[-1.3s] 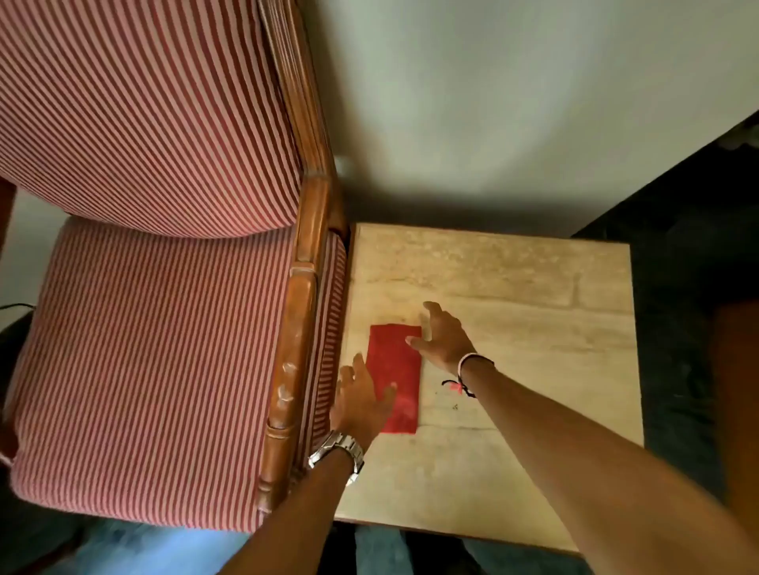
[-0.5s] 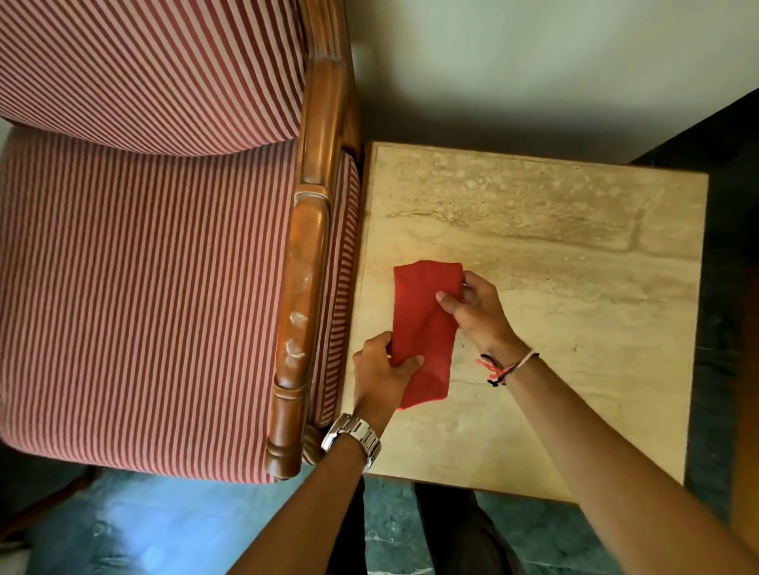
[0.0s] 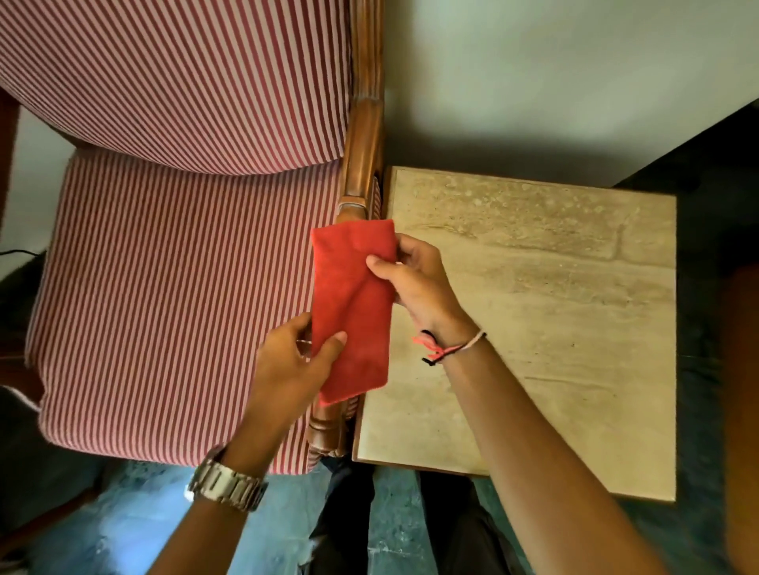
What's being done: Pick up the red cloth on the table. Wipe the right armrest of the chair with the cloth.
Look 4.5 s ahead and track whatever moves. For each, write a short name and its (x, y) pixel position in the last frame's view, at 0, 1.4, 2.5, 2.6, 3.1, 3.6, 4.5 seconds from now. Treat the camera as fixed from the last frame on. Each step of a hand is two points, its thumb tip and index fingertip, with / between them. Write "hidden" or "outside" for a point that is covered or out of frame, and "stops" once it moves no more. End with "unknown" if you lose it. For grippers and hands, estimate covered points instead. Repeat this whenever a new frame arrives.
folded red cloth: (352, 308) (328, 270) (332, 287) (336, 249) (336, 247) (334, 276) (330, 285)
left hand: (341, 331)/(327, 313) (291, 306)/(280, 276) stops
right hand: (371, 263)/(367, 243) (325, 259)/(349, 223) (318, 274)/(348, 236) (326, 239)/(357, 201) (328, 242)/(352, 200) (322, 273)/(350, 235) (323, 278)/(345, 240)

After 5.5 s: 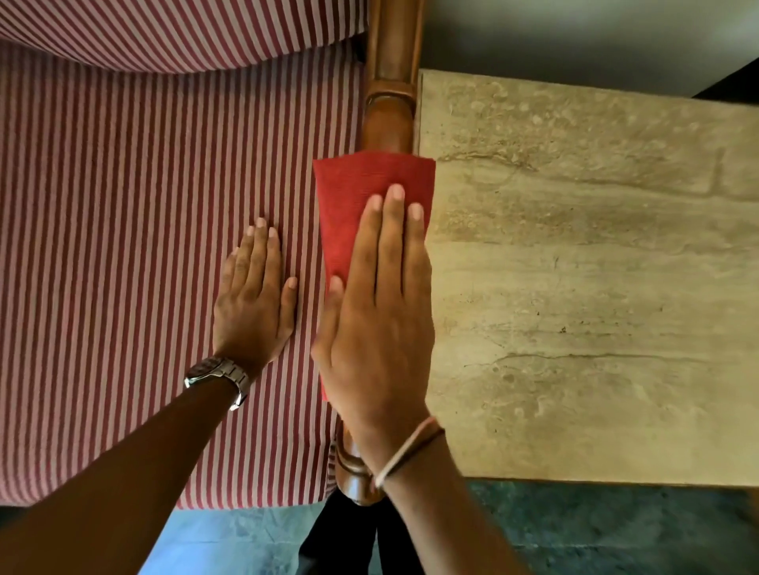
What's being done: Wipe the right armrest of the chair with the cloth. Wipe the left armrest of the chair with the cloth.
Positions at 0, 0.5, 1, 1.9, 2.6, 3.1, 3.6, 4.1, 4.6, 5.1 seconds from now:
folded red cloth: (372, 280) (375, 227) (363, 196) outside outside outside outside outside outside outside
left hand: (286, 278)/(265, 232) (323, 285)/(324, 254) (364, 262)/(333, 222) outside outside outside outside outside outside outside
right hand: (340, 274)/(381, 205) (396, 216)/(435, 161) (390, 105)/(413, 108) outside outside/(1, 203) stops

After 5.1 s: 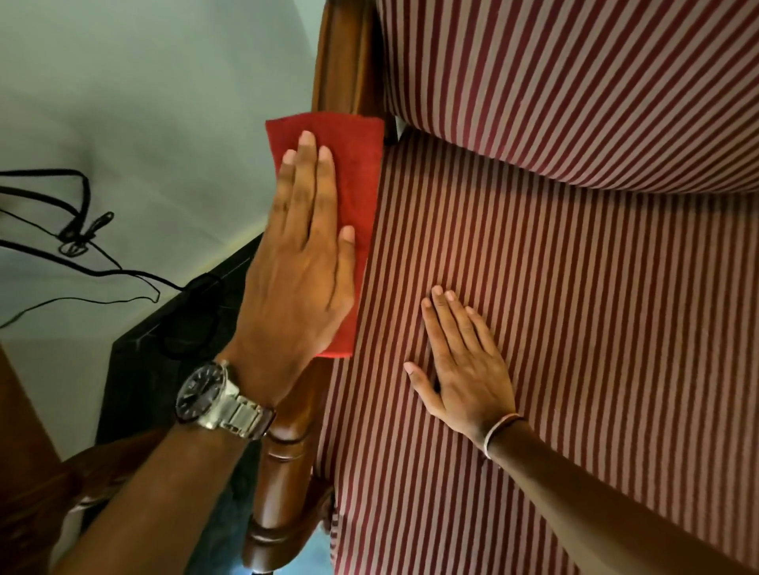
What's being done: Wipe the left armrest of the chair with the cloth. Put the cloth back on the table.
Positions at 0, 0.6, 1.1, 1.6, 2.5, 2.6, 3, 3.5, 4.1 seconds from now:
folded red cloth: (318, 237) (317, 282) (313, 327) (306, 346) (407, 351) (495, 363) outside outside outside
left hand: (341, 222)/(309, 153) (343, 282)/(321, 215) (343, 328)/(324, 260) (336, 341)/(319, 272) (396, 419)/(354, 384) (496, 443)/(449, 405) outside outside outside
right hand: (410, 355)/(431, 299) (410, 353)/(432, 298) (412, 356)/(433, 301) (408, 360)/(431, 303) (435, 296)/(427, 267) (507, 287)/(520, 271) outside outside outside

